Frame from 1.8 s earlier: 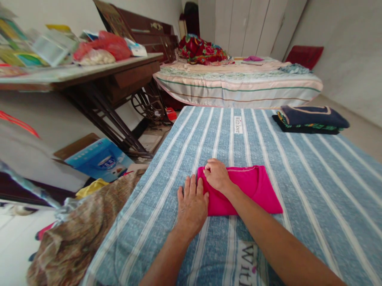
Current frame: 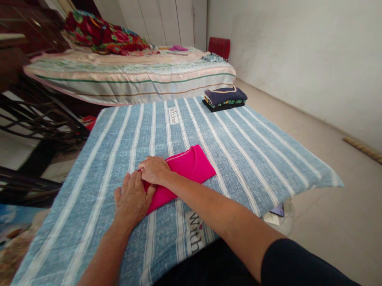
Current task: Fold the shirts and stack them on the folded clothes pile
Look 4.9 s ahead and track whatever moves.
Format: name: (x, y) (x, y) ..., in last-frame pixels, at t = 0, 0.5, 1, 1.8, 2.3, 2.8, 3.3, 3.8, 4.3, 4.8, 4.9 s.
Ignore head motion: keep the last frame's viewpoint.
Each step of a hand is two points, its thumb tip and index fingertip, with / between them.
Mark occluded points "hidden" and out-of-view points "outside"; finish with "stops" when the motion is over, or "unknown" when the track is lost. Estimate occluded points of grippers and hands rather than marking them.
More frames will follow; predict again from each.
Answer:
magenta folded T-shirt: (179, 175) (179, 175) (179, 175) (179, 175) (179, 175) (177, 182) stops
left hand: (152, 183)/(142, 171) (153, 183)/(143, 172) (151, 183)/(141, 174) (151, 184)/(139, 173) (152, 185)/(140, 174) (132, 189)/(131, 185) (140, 190)/(140, 191) (140, 187)/(140, 192) (142, 188)/(140, 183) (141, 188)/(142, 193) (141, 187)/(141, 194)

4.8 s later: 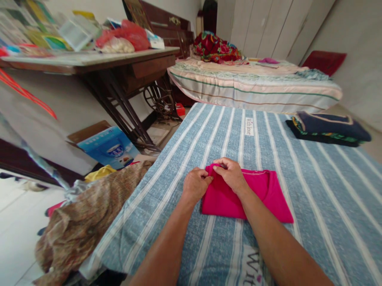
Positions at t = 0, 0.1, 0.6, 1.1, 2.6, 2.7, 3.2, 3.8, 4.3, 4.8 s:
magenta folded T-shirt: (245, 193) (245, 193) (243, 190) (242, 191) (243, 184) stops
left hand: (211, 177)/(210, 182) (211, 176)/(209, 182) (207, 173)/(205, 179) (206, 169)/(202, 168) (270, 177)/(270, 170) (269, 178)/(270, 170) (266, 178)/(270, 169) stops
right hand: (215, 167)/(213, 166) (214, 167)/(213, 167) (213, 166)/(210, 162) (267, 169)/(262, 166) (259, 201)/(268, 182) (259, 201)/(268, 183) (260, 191)/(268, 172) (260, 192)/(268, 173) (261, 194)/(268, 174) unknown

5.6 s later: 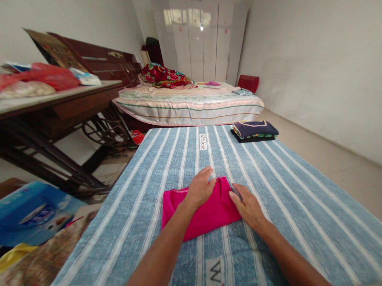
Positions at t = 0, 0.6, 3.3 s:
magenta folded T-shirt: (201, 208) (199, 211) (254, 121)
left hand: (213, 179)/(214, 171) (165, 208)/(162, 209) (240, 123)/(237, 121)
right hand: (231, 194)/(230, 186) (230, 193)/(232, 198) unknown

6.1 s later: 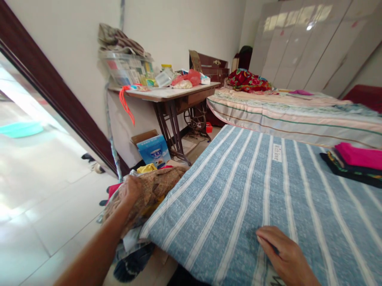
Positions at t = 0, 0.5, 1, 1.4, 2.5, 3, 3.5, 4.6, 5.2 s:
brown plaid shirt: (149, 193) (144, 149) (244, 208) (246, 207) (265, 193) (266, 172) (243, 152) (245, 142) (255, 153)
left hand: (138, 177)/(138, 181) (126, 106)/(125, 109) (252, 158)/(248, 159) (253, 196)/(266, 191) (273, 140)/(270, 140) (270, 93)/(270, 95) unknown
right hand: (261, 239)/(256, 237) (258, 236)/(253, 235) (288, 225)/(270, 216) (296, 233)/(287, 225) (342, 242)/(344, 214) (375, 159)/(366, 155) (278, 153)/(282, 152) (305, 139)/(305, 139) (275, 178)/(272, 175)

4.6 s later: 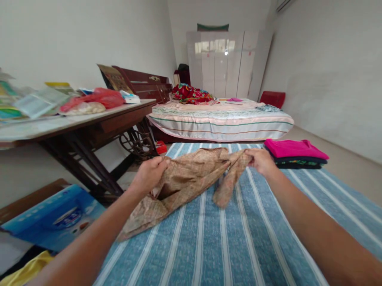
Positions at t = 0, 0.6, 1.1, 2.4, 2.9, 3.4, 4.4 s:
brown plaid shirt: (188, 176) (204, 184) (205, 185) (216, 193) (220, 195) (222, 193) (217, 193)
left hand: (169, 162)/(168, 169) (181, 174)/(179, 175) (178, 189)/(175, 188) (166, 166)/(165, 168) (193, 155)/(188, 154) (185, 156)/(181, 153) (161, 206)/(165, 206)
right hand: (245, 152)/(244, 152) (232, 208)/(228, 204) (236, 199)/(230, 202) (233, 245)/(224, 236) unknown

